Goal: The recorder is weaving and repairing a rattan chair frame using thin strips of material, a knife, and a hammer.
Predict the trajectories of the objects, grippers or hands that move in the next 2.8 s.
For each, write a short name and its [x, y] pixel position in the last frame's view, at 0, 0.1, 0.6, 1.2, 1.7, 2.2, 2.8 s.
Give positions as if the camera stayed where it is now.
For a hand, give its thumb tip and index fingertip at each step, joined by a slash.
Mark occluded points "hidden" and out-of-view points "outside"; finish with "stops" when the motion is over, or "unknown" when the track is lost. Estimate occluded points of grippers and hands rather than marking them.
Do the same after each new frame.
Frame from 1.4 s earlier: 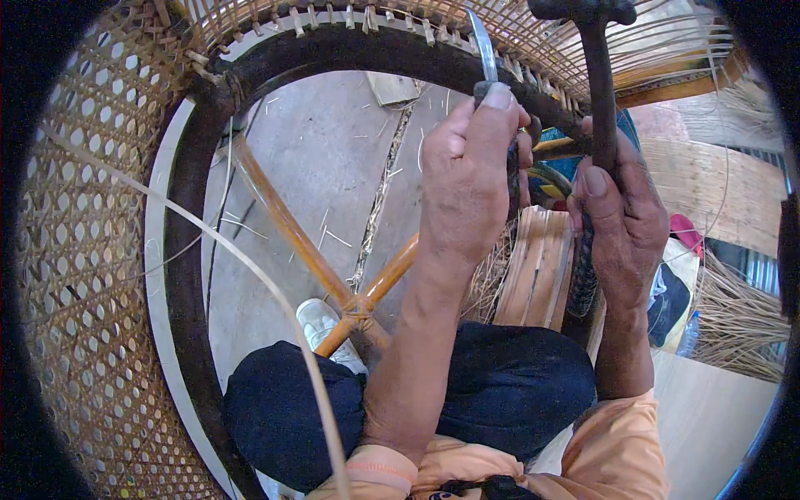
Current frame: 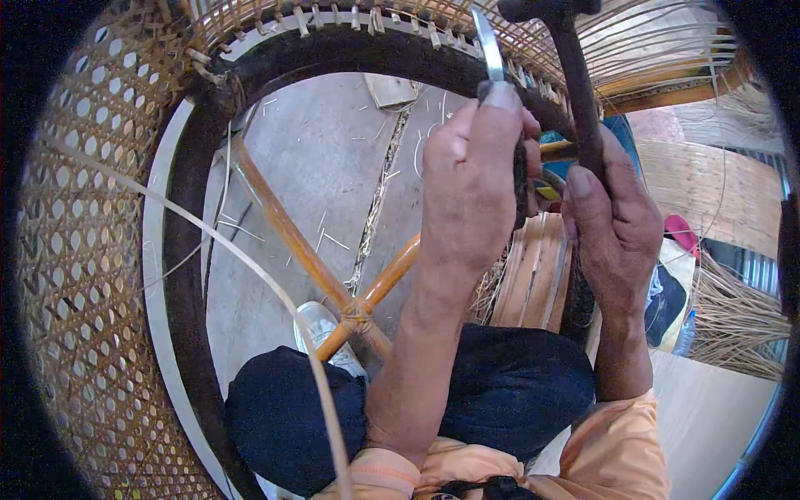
knife with black wrapped handle: [501, 106] [499, 104] [485, 98] [511, 124] [513, 127] [542, 138] [549, 143]
dark metal hammer: [585, 112] [590, 113] [590, 101] [610, 145] [565, 135] [625, 169] [623, 168]
left hand: [494, 87]/[528, 128] [493, 86]/[527, 124] [467, 73]/[510, 107] [506, 105]/[529, 141] [500, 95]/[526, 128] [534, 111]/[548, 141] [545, 113]/[557, 147]
right hand: [572, 171]/[571, 124] [578, 173]/[581, 126] [565, 158]/[568, 106] [604, 197]/[613, 154] [565, 189]/[563, 137] [618, 208]/[625, 169] [616, 199]/[626, 158]

